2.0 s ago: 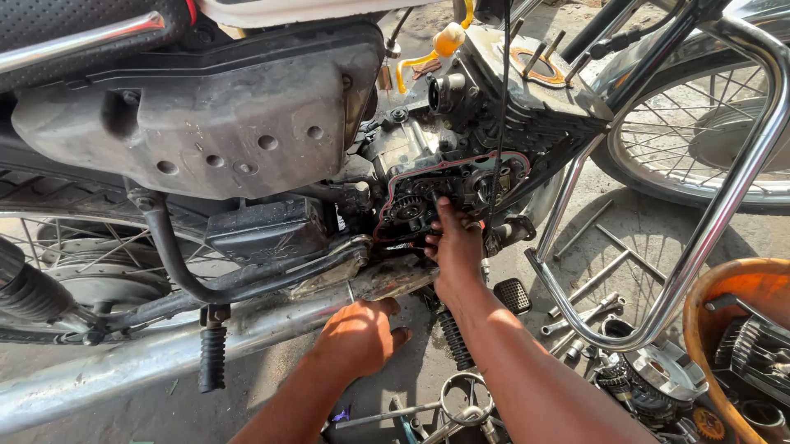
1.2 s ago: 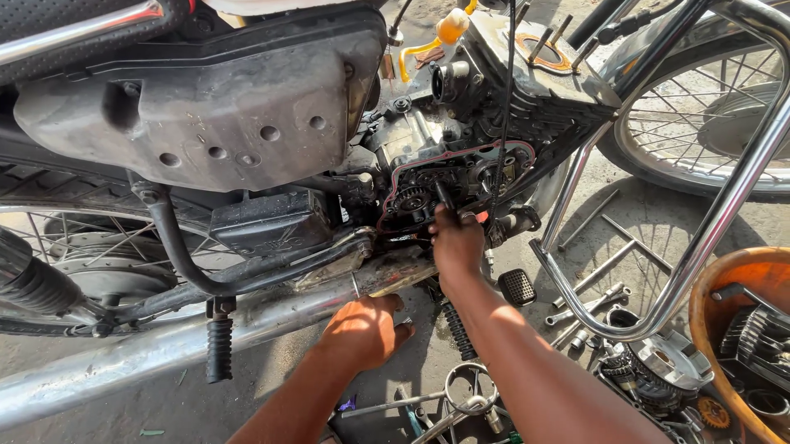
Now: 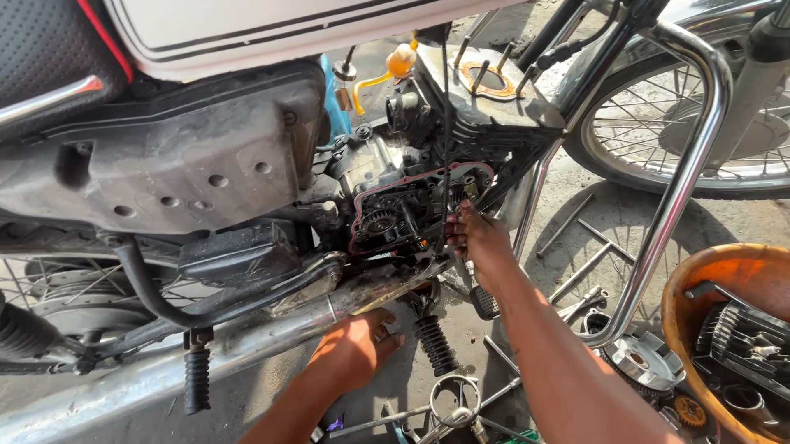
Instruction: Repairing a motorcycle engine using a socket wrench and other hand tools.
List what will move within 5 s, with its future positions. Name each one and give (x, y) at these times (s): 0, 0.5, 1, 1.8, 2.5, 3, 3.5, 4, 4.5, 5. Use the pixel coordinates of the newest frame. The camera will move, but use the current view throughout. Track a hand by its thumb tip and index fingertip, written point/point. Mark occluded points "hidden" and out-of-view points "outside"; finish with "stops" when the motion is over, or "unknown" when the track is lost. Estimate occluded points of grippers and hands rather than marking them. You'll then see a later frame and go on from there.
L-shaped socket wrench: (431, 435) (431, 435) (431, 435) outside (439, 426) (474, 389) (513, 328) (528, 236) (512, 234) (512, 234)
left hand: (402, 338)/(389, 320) (411, 343)/(398, 324) (403, 343)/(383, 321) (387, 363)/(375, 351) (411, 371)/(379, 368) (464, 299)/(462, 306) (445, 269)/(451, 277) (445, 227)/(449, 234) (441, 205)/(452, 216) (441, 205)/(457, 214)
right hand: (466, 204)/(452, 225) (457, 209)/(454, 234) (473, 239)/(471, 242) (432, 421)/outside unknown

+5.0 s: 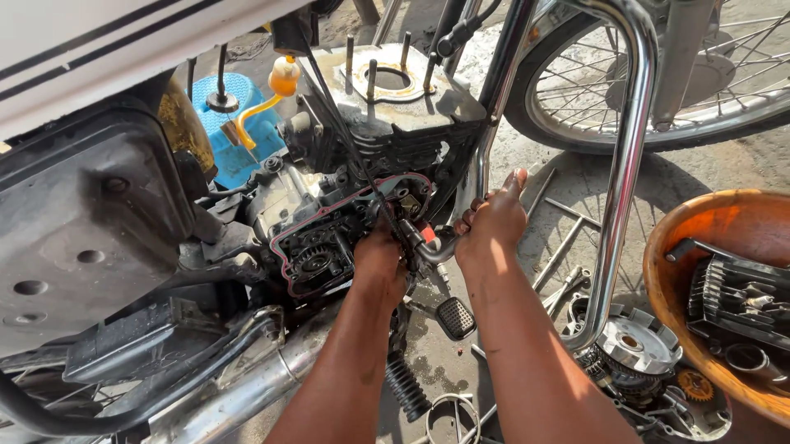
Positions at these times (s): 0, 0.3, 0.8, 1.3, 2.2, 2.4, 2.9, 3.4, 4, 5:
L-shaped socket wrench: (454, 242) (452, 245) (431, 249) (360, 260) (464, 246) (461, 245) (442, 265) (448, 250) (447, 252) (473, 249)
left hand: (384, 212)/(404, 218) (384, 220)/(404, 213) (381, 225)/(412, 235) (357, 246)/(397, 227) (384, 215)/(416, 220) (381, 221)/(410, 219) (376, 225)/(410, 218) (377, 227)/(407, 218) (378, 221)/(411, 226) (374, 217)/(418, 231)
right hand: (528, 174)/(495, 197) (527, 168)/(491, 198) (479, 175)/(458, 206) (314, 278)/(350, 265) (555, 174)/(504, 205) (548, 186)/(501, 209) (503, 233)/(477, 241) (500, 210)/(483, 218) (494, 199)/(484, 207) (546, 193)/(521, 206)

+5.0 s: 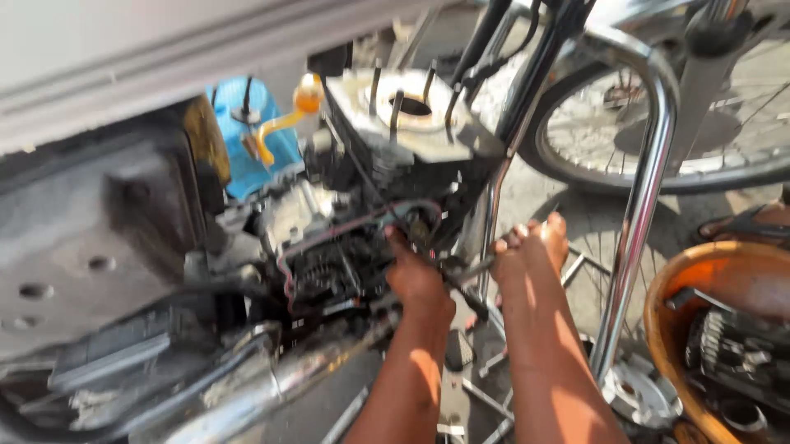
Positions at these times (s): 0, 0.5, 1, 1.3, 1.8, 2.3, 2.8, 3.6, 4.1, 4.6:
L-shaped socket wrench: (484, 265) (478, 262) (506, 304) (519, 324) (399, 379) outside (282, 436) stops
left hand: (386, 224)/(428, 243) (384, 224)/(424, 231) (430, 241)/(466, 261) (456, 284)/(477, 295) (325, 282)/(348, 324) (219, 408)/(182, 365) (248, 443)/(242, 379) (294, 422)/(277, 376) (308, 421)/(290, 381) (212, 363)/(347, 393)
right hand: (559, 214)/(534, 225) (560, 203)/(542, 218) (631, 199)/(596, 217) (743, 217)/(669, 248) (450, 273)/(448, 280) outside outside (432, 406)/(435, 411) outside (413, 433)/(417, 431)

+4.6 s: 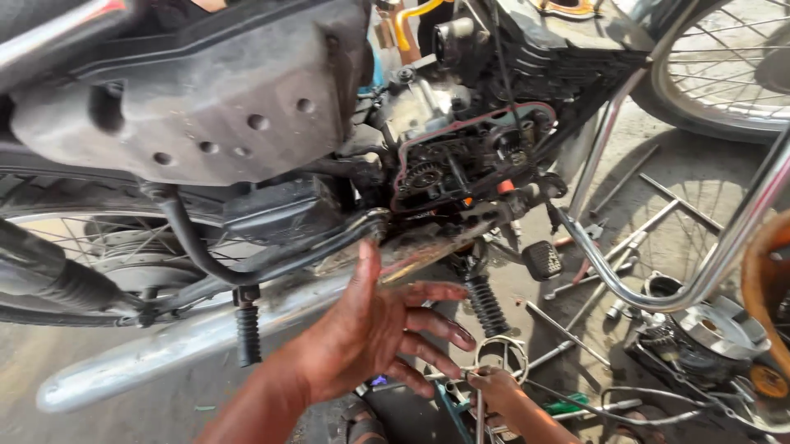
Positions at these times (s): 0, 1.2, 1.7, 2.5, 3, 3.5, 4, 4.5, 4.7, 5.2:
straight-handled socket wrench: (480, 417) hidden hidden (483, 423) (450, 412) (419, 379) (477, 255) (492, 234) (480, 226) (478, 237)
left hand: (363, 237)/(462, 298) (370, 262)/(505, 347) (368, 269)/(501, 353) (406, 269)/(442, 304) (448, 370)/(424, 330) (424, 311)/(400, 278) (439, 310)/(401, 285) (438, 319)/(406, 290) (441, 320)/(410, 289) (435, 330)/(412, 296)

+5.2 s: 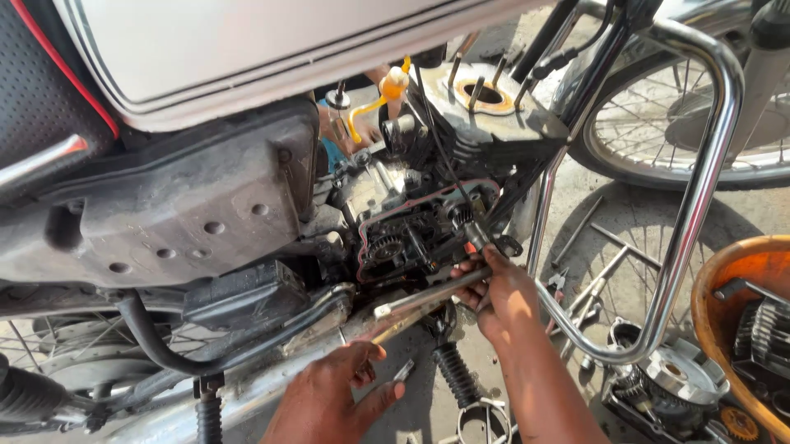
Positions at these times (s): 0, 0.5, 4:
straight-handled socket wrench: (434, 292) (429, 298) (407, 281)
left hand: (398, 394)/(376, 360) (401, 399)/(379, 365) (126, 289)/(142, 257)

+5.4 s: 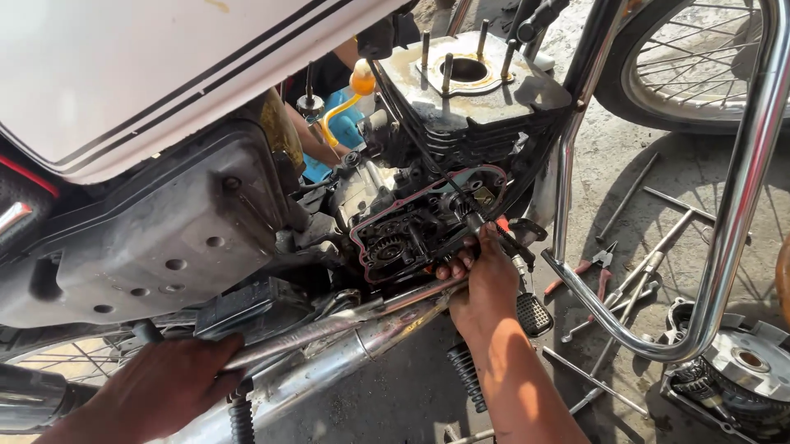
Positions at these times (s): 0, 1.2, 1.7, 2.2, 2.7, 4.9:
straight-handled socket wrench: (426, 291) (451, 294) (474, 294) (473, 246) (470, 237) (477, 282)
long metal pipe: (265, 348) (376, 345) (377, 377) (384, 250) hidden (337, 352)
left hand: (241, 382)/(239, 347) (374, 362)/(366, 346) (355, 401)/(351, 382) (279, 287)/(237, 256) unknown
right hand: (491, 228)/(472, 244) (489, 229)/(471, 249) (495, 237)/(472, 254) (496, 230)/(476, 231) (490, 229)/(473, 231) (503, 238)/(481, 255)

